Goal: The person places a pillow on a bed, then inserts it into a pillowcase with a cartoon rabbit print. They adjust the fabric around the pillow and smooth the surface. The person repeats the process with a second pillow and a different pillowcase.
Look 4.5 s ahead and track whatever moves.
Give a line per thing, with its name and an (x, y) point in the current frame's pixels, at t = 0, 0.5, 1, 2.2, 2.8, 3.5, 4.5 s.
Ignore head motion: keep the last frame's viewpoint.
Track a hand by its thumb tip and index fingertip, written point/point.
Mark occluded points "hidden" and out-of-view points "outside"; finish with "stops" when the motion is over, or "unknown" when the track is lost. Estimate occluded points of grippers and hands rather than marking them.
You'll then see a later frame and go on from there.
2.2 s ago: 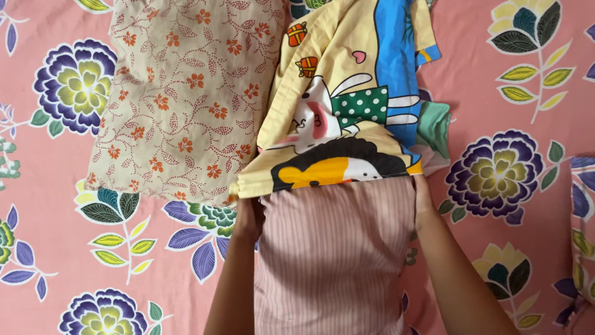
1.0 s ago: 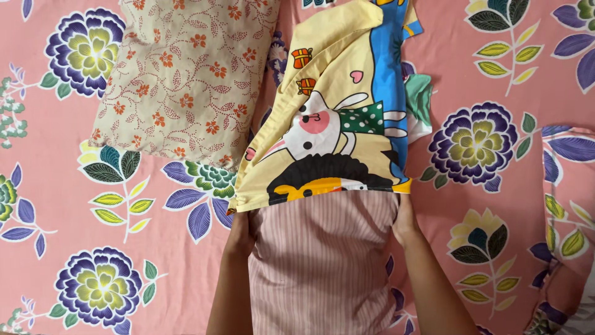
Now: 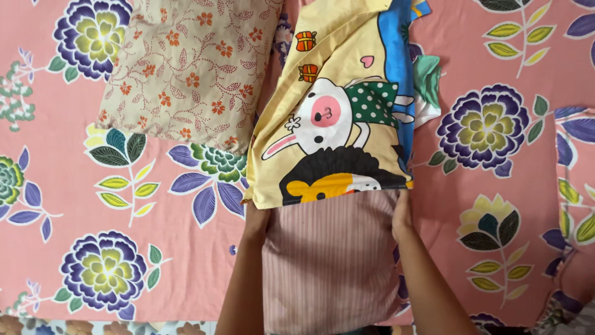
pink striped pillow: (330, 256) (324, 260) (329, 265) (345, 266) (341, 263) (316, 258) (320, 252)
yellow cartoon rabbit pillowcase: (335, 107) (328, 107) (335, 124) (354, 130) (354, 125) (341, 123) (313, 113)
left hand: (269, 194)/(272, 199) (262, 198)/(247, 176) (293, 225)/(283, 209) (348, 221)/(336, 192) (334, 210)/(329, 186) (305, 214)/(291, 199) (216, 89)/(221, 94)
right hand: (404, 183)/(394, 181) (379, 190)/(376, 173) (371, 209)/(376, 201) (402, 219)/(410, 202) (381, 222)/(388, 206) (344, 204)/(335, 180) (363, 175)/(358, 153)

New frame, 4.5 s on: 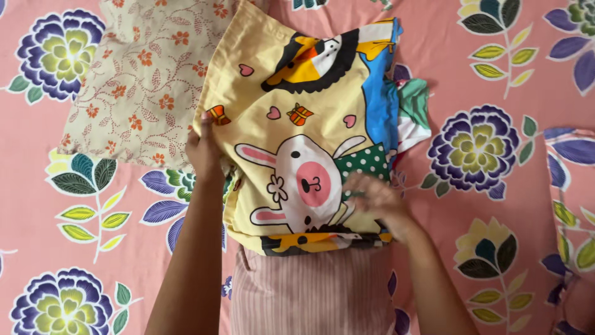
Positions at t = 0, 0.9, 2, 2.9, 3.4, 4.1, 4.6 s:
pink striped pillow: (314, 288) (314, 291) (285, 304) (327, 303) (343, 293) (341, 307) (334, 301)
yellow cartoon rabbit pillowcase: (307, 140) (312, 151) (304, 159) (320, 164) (328, 164) (331, 171) (328, 169)
left hand: (207, 116)/(213, 120) (235, 221)/(236, 218) (244, 243)/(243, 232) (296, 234)/(286, 211) (299, 232)/(289, 210) (303, 232)/(292, 209) (324, 235)/(301, 210)
right hand: (359, 206)/(354, 181) (381, 190)/(381, 187) (302, 226)/(303, 210) (349, 230)/(351, 225) (376, 241)/(381, 221) (381, 253)/(388, 240) (385, 238)/(392, 226)

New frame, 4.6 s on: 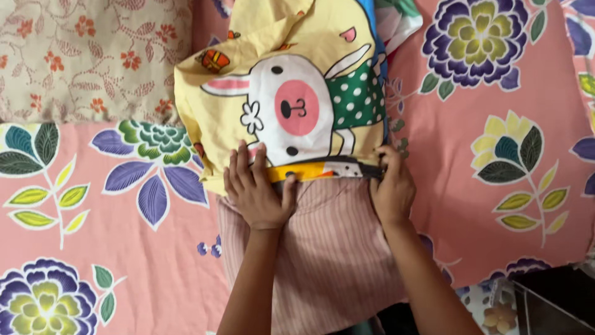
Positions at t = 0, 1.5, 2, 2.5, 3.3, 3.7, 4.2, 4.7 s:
pink striped pillow: (316, 247) (319, 274) (305, 271) (303, 252) (306, 299) (289, 314) (289, 303) (310, 303)
yellow cartoon rabbit pillowcase: (288, 88) (286, 108) (301, 102) (304, 92) (274, 144) (268, 152) (273, 144) (269, 156)
left hand: (295, 172)/(260, 145) (271, 217)/(259, 213) (379, 212)/(371, 191) (368, 177)/(364, 171) (267, 247)/(264, 233) (223, 249)/(221, 242) (207, 255)/(199, 239) (221, 271)/(216, 255)
right hand: (374, 168)/(381, 149) (393, 171)/(392, 157) (408, 155)/(405, 140) (401, 200)/(400, 179) (315, 229)/(308, 195) (323, 228)/(302, 205) (326, 226)/(308, 200) (369, 215)/(364, 202)

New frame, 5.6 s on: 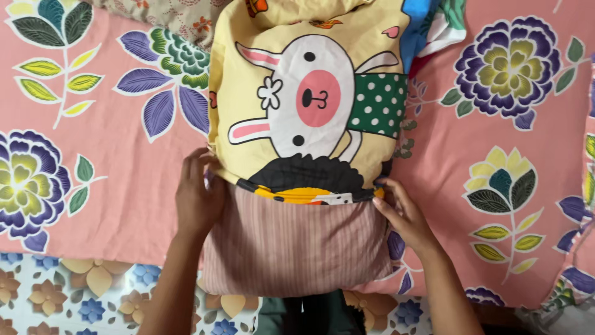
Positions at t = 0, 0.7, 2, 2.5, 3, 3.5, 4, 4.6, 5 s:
pink striped pillow: (299, 244) (297, 242) (345, 206) (327, 237) (320, 235) (323, 238) (328, 234) (312, 244) (309, 235)
yellow cartoon rabbit pillowcase: (311, 93) (319, 81) (405, 46) (385, 90) (377, 80) (381, 89) (393, 88) (376, 98) (379, 101)
left hand: (218, 172)/(215, 163) (214, 135)/(224, 151) (335, 109)/(338, 86) (330, 188)/(309, 163) (343, 185)/(331, 141) (329, 174)/(325, 134) (334, 175)/(332, 135) (286, 185)/(291, 169) (258, 134)/(257, 132)
right hand: (378, 200)/(378, 184) (373, 167)/(376, 145) (401, 145)/(434, 129) (372, 183)/(386, 160) (409, 179)/(419, 174) (408, 216)/(412, 207) (384, 189)/(395, 163) (369, 202)/(372, 187) (374, 206)/(381, 191)

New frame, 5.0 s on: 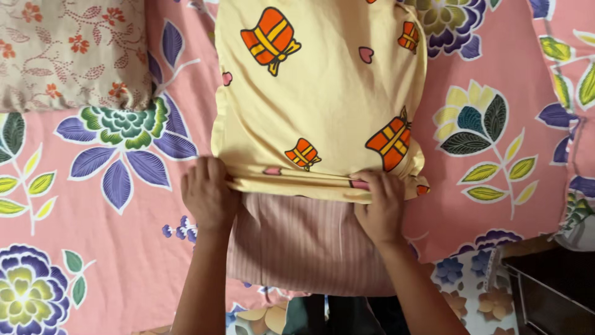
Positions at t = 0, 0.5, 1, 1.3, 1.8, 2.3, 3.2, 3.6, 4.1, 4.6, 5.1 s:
pink striped pillow: (307, 242) (323, 244) (328, 251) (337, 250) (341, 252) (345, 249) (333, 272) (337, 257) (335, 256) (358, 332) outside
yellow cartoon rabbit pillowcase: (318, 93) (318, 106) (327, 115) (329, 115) (335, 116) (339, 117) (325, 137) (332, 139) (335, 139) (367, 162) outside
left hand: (225, 171)/(222, 170) (239, 202)/(231, 202) (370, 235)/(358, 192) (375, 222)/(363, 183) (373, 223)/(365, 186) (368, 215)/(363, 179) (327, 244)/(317, 227) (252, 212)/(249, 202) (248, 216)/(242, 208) (221, 285)/(210, 273) outside
right hand: (357, 189)/(356, 175) (403, 175)/(410, 166) (417, 182)/(424, 174) (423, 206)/(429, 203) (424, 198)/(438, 187) (419, 225)/(429, 215) (384, 235)/(380, 223) (391, 229)/(401, 213) (426, 229)/(433, 208) (499, 283)/(485, 260) outside

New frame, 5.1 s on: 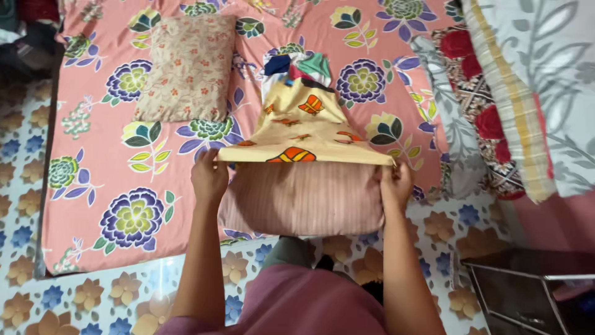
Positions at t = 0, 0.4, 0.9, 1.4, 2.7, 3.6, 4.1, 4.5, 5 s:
pink striped pillow: (305, 197) (301, 194) (281, 139) (283, 61) (305, 13) (302, 10) (303, 9) outside outside
yellow cartoon rabbit pillowcase: (302, 126) (295, 124) (258, 78) (282, 111) (308, 56) (305, 51) (294, 55) (284, 27) (280, 9)
left hand: (223, 152)/(220, 148) (225, 151)/(231, 149) (194, 89)/(213, 95) (170, 48)/(183, 46) (205, 7)/outside (204, 9)/(208, 6) (204, 8)/(205, 6) outside outside
right hand: (388, 158)/(390, 156) (398, 144)/(386, 140) (374, 78)/(356, 79) (389, 14)/(377, 12) outside outside outside outside outside

